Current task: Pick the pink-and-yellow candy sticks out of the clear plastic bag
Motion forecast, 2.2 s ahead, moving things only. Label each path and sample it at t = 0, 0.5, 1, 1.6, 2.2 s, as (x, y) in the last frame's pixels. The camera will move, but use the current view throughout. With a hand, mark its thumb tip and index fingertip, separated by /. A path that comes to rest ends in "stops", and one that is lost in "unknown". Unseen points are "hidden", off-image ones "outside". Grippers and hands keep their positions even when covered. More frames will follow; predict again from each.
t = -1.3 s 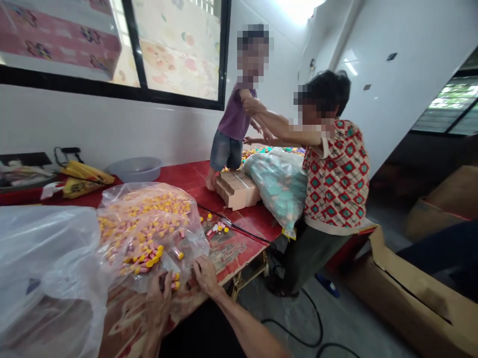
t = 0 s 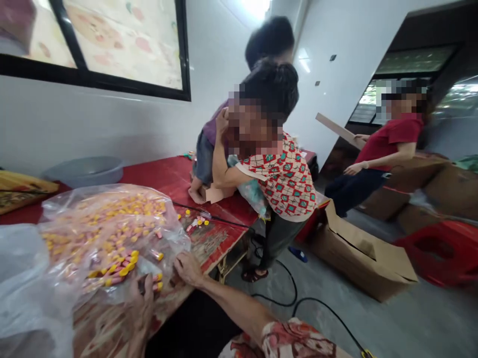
right hand: (173, 261)/(172, 266) (188, 188)/(188, 186) (244, 166)/(236, 160) (213, 235)/(208, 232) (228, 228)/(229, 222)

